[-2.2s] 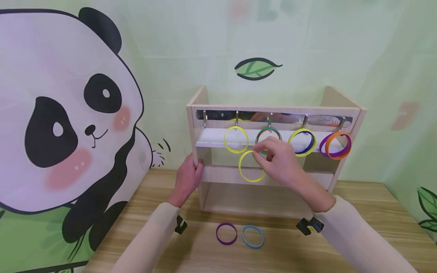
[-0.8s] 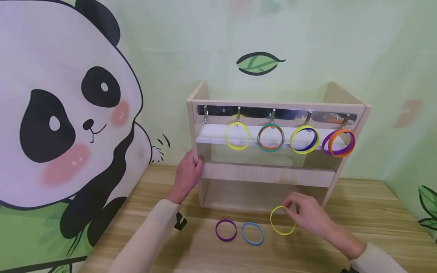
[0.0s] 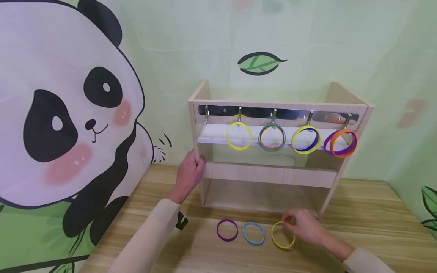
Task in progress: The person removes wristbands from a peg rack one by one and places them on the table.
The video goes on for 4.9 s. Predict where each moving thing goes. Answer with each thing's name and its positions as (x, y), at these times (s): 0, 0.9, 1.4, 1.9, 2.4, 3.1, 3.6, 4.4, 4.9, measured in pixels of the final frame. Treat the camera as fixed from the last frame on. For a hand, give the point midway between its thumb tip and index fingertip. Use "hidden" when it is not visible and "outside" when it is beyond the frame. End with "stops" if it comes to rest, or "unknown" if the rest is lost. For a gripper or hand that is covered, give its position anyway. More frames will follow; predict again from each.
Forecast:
right hand: (274, 217) (271, 217) (270, 216) (264, 207) (259, 190) (254, 159) (246, 139) (239, 129) (238, 128)

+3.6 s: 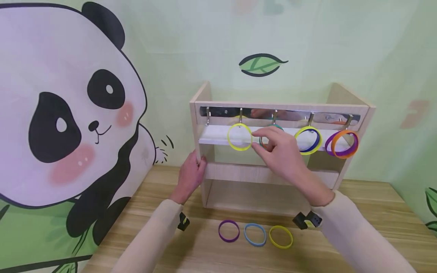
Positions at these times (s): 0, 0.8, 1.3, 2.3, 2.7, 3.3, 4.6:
yellow wristband: (240, 137) (240, 137) (240, 137) (241, 138) (242, 139) (250, 151) (280, 200)
right hand: (247, 140) (241, 130) (239, 129) (241, 128) (242, 127) (247, 136) (273, 184)

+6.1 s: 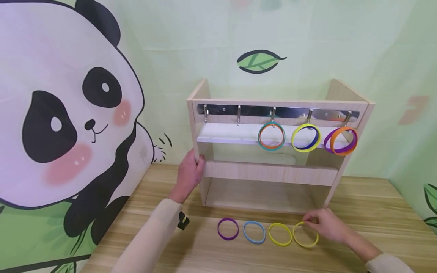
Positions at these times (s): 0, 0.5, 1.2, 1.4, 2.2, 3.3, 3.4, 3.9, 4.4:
right hand: (293, 217) (292, 215) (292, 212) (291, 209) (285, 185) (282, 146) (280, 142) (275, 131) (271, 128)

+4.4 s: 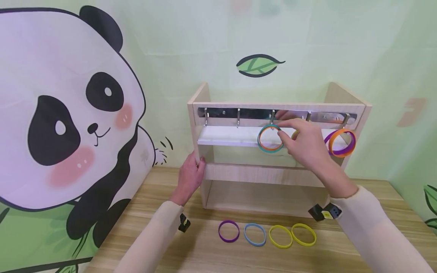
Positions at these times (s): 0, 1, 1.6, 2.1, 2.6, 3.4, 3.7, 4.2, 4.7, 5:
teal wristband: (271, 140) (271, 139) (271, 140) (271, 140) (271, 141) (275, 168) (272, 183) (265, 205) (257, 224) (251, 237)
right hand: (270, 130) (269, 129) (269, 128) (269, 127) (271, 129) (272, 153) (268, 168) (261, 189) (252, 207) (246, 217)

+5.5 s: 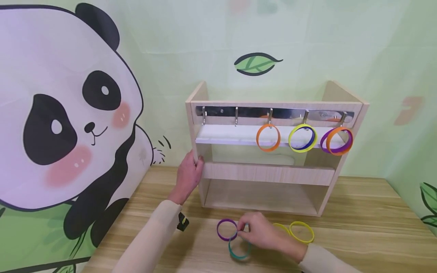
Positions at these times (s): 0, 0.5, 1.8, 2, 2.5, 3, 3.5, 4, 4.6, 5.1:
teal wristband: (240, 246) (233, 251) (227, 257) stops
right hand: (233, 225) (226, 230) (221, 235) (222, 233) (229, 224) (238, 210) (250, 186) (263, 161) (271, 136) (268, 130)

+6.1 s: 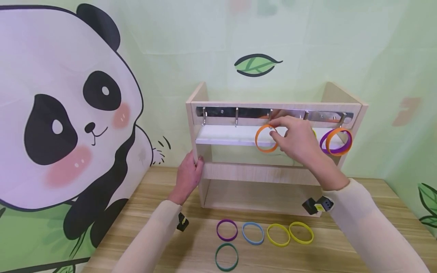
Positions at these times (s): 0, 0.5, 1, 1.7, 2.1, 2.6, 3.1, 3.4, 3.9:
orange wristband: (267, 138) (268, 140) (270, 141) (272, 142) (271, 155) (269, 179) (267, 201) (266, 212) (263, 234)
right hand: (264, 131) (264, 130) (266, 131) (268, 131) (267, 143) (263, 165) (260, 185) (259, 197) (253, 215)

